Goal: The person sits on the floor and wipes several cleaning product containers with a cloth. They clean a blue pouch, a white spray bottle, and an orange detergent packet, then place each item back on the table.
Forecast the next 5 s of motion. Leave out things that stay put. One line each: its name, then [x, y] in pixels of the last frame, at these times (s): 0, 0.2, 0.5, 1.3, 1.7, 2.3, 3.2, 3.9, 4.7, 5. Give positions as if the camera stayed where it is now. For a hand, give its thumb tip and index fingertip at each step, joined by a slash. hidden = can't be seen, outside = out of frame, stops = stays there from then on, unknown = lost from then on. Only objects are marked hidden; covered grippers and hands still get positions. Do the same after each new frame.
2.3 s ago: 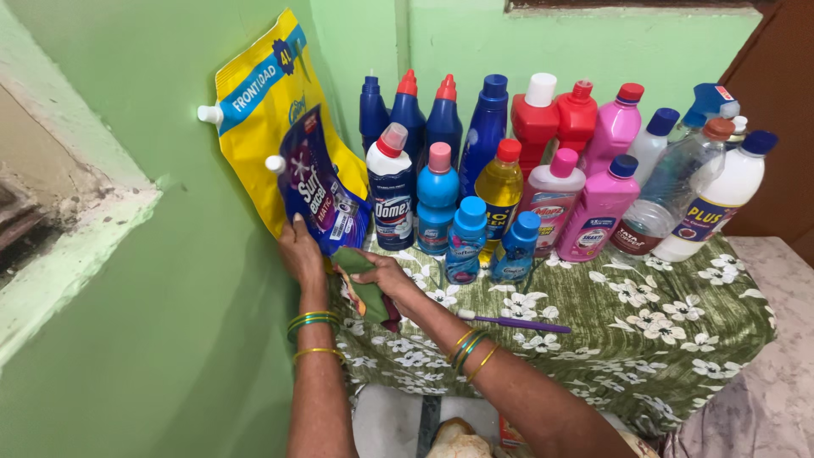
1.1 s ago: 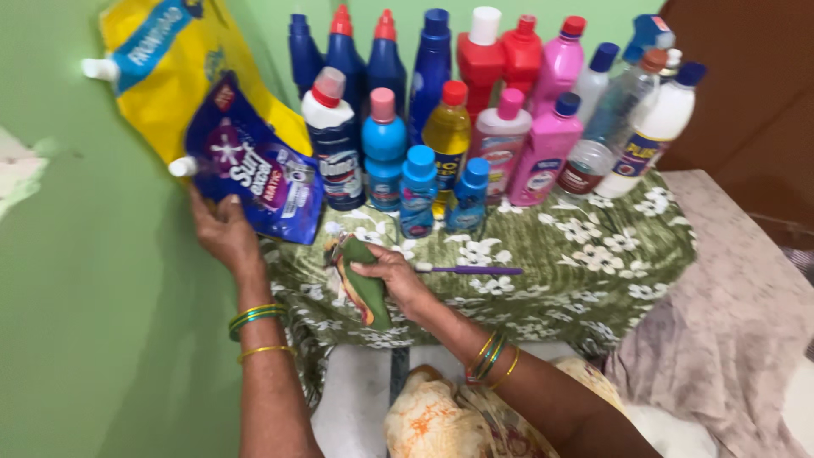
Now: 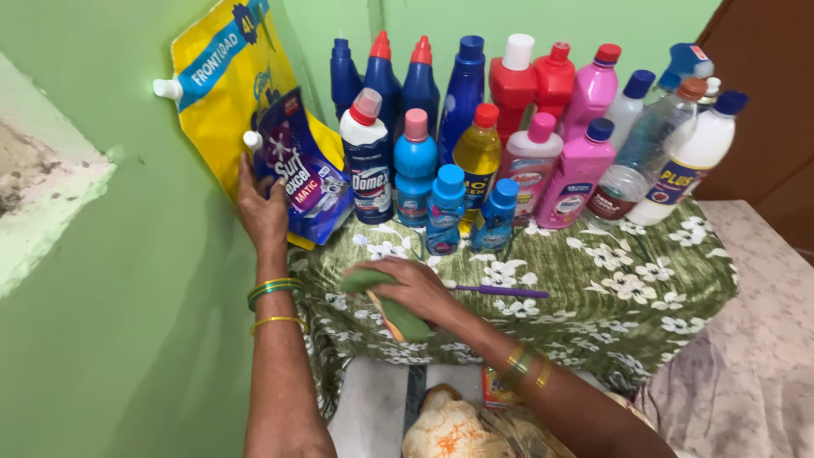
blue Surf Excel detergent pouch: [300, 176] [305, 181] [299, 156] [295, 149] [295, 154] [291, 161] [295, 189] [296, 207] [286, 136] [296, 146]
green patterned cloth: [392, 305] [358, 290] [348, 280] [337, 266] [339, 267] [346, 280] [351, 292] [356, 292] [346, 285] [356, 288]
left hand: [283, 184]/[243, 156] [264, 175]/[249, 164] [245, 145]/[239, 142] [255, 143]/[239, 132] [266, 143]/[237, 112] [240, 140]/[239, 130] [246, 175]/[243, 150] [233, 225]/[211, 185] [263, 196]/[247, 179] [294, 210]/[276, 196]
right hand: [380, 291]/[365, 268] [347, 272]/[323, 242] [335, 260]/[316, 225] [329, 245]/[316, 212] [331, 246]/[316, 218] [333, 264]/[316, 236] [338, 275]/[318, 251] [342, 277]/[324, 253] [331, 269]/[314, 245] [343, 271]/[327, 246]

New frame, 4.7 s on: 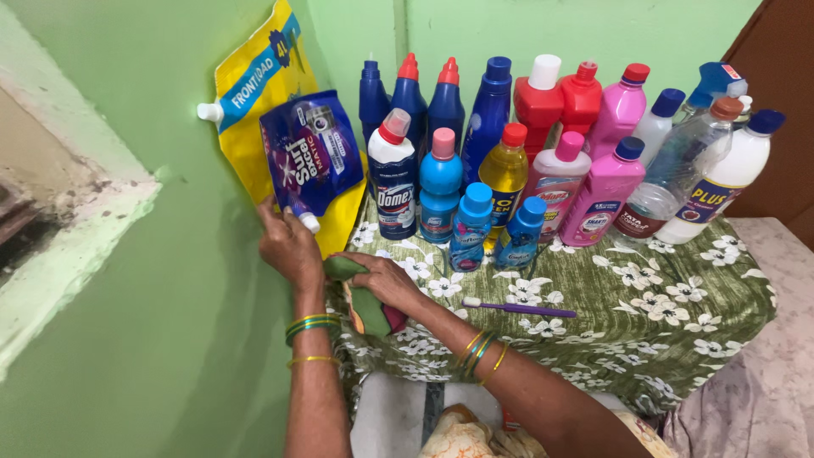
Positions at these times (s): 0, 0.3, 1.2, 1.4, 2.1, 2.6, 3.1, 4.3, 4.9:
blue Surf Excel detergent pouch: [312, 153] [319, 162] [331, 186] [316, 171] [316, 216] [326, 226] [327, 236] [318, 188] [317, 209]
green patterned cloth: [366, 300] [376, 303] [381, 313] [385, 314] [406, 316] [403, 321] [379, 322] [381, 315] [384, 316]
left hand: [287, 211]/[273, 195] [316, 225]/[299, 211] [330, 237]/[312, 232] [285, 205]/[273, 197] [268, 150]/[269, 149] [289, 145]/[283, 145] [314, 164]/[309, 144] [283, 206]/[285, 208] [278, 224]/[271, 225]
right hand: [352, 284]/[336, 259] [363, 286]/[348, 260] [369, 296]/[354, 268] [375, 296]/[357, 268] [397, 298]/[378, 270] [394, 304]/[376, 276] [368, 302]/[352, 272] [372, 296]/[359, 265] [373, 297]/[361, 266]

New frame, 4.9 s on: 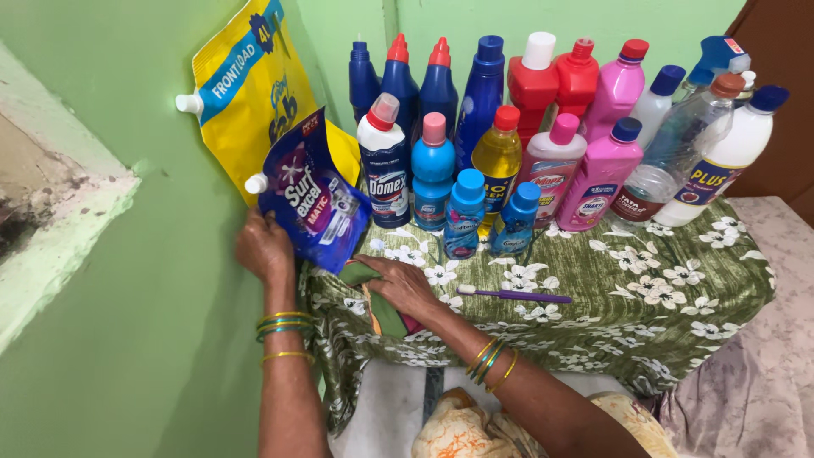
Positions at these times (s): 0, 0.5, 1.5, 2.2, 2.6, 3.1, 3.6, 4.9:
blue Surf Excel detergent pouch: [312, 197] [303, 208] [313, 225] stops
green patterned cloth: [382, 305] [381, 306] [423, 313] [574, 334] [610, 373] hidden hidden hidden
left hand: [271, 213]/[264, 214] [281, 236]/[262, 238] [296, 272]/[280, 269] [481, 304]/[479, 293] [567, 370]/[560, 368] outside [578, 416]/[581, 413] [583, 389]/[583, 381]
right hand: [370, 286]/[357, 254] [370, 289]/[356, 258] [416, 293]/[401, 261] [585, 300]/[563, 291] [609, 353]/[597, 340] outside [532, 386]/[540, 386] [552, 396]/[541, 384]

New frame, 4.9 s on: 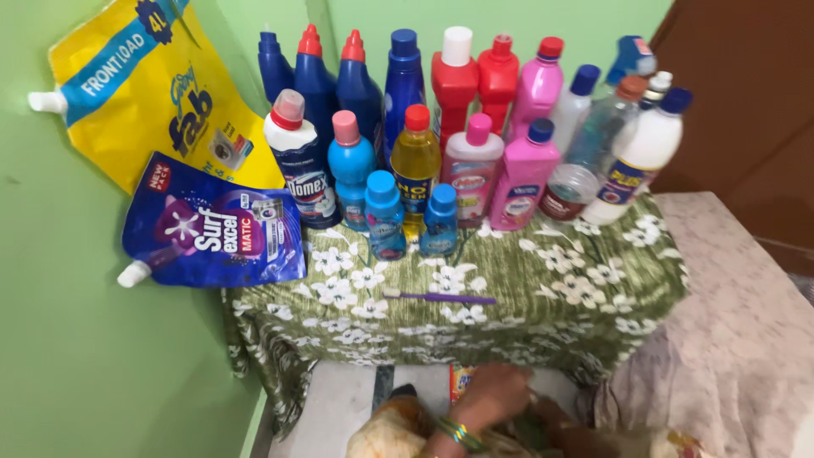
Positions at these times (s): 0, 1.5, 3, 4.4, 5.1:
green patterned cloth: hidden [519, 271] [536, 272] [522, 289] [558, 252]
small white capless bottle: hidden [481, 250] [505, 250] [492, 238] [508, 237]
left hand: [525, 389]/[526, 381] [493, 260]/[492, 237] [505, 265]/[516, 256] [486, 256]/[498, 248] [513, 261]/[513, 247]
right hand: [506, 394]/[495, 382] [509, 264]/[514, 218] [531, 243]/[537, 219] [513, 273]/[528, 226] [544, 251]/[559, 208]

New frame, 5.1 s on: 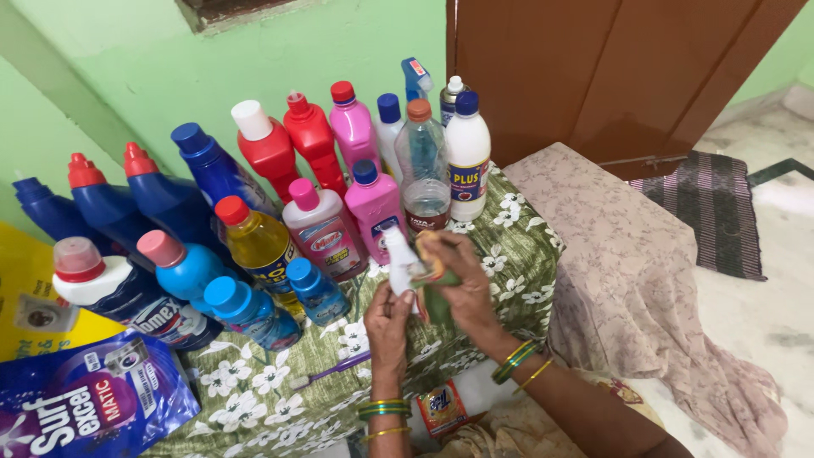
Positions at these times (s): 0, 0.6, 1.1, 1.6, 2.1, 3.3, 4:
green patterned cloth: [436, 280] [420, 300] [421, 314] [427, 317] [437, 308] [449, 340] [543, 441]
small white capless bottle: [402, 267] [386, 271] [380, 274] [383, 281] [408, 299] [417, 314] [483, 387]
left hand: [408, 294]/[406, 279] [400, 305]/[387, 280] [383, 299]/[383, 281] [384, 304]/[392, 282] [399, 312]/[414, 296] [416, 351]/[428, 329] [478, 435]/[485, 408]
right hand: [426, 281]/[421, 240] [408, 300]/[409, 258] [412, 299]/[405, 262] [414, 296]/[401, 261] [424, 282]/[408, 252] [449, 305]/[447, 271] [532, 454]/[537, 382]

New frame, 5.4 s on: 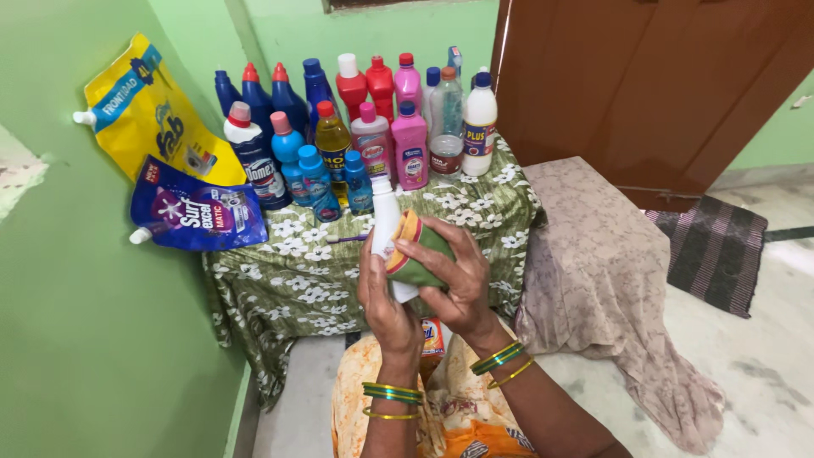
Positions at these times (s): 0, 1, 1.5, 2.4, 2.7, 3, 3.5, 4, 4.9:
green patterned cloth: [418, 252] [453, 266] [454, 262] [458, 250] [493, 230] [479, 232] [421, 252] [398, 263] [416, 223]
small white capless bottle: [388, 235] [406, 252] [428, 287] [427, 272] [422, 273] [417, 282] [391, 265] [362, 217] [389, 184]
left hand: [372, 260]/[379, 228] [398, 263]/[389, 235] [418, 274]/[415, 249] [437, 281]/[416, 241] [434, 290]/[415, 251] [426, 297]/[407, 260] [382, 269]/[370, 235] [341, 210]/[345, 185] [372, 177]/[377, 152]
right hand: [420, 279]/[402, 243] [444, 284]/[443, 260] [442, 279]/[446, 253] [451, 258]/[449, 235] [487, 233]/[485, 206] [476, 230]/[468, 213] [413, 269]/[407, 245] [395, 285]/[378, 264] [411, 248]/[398, 223]

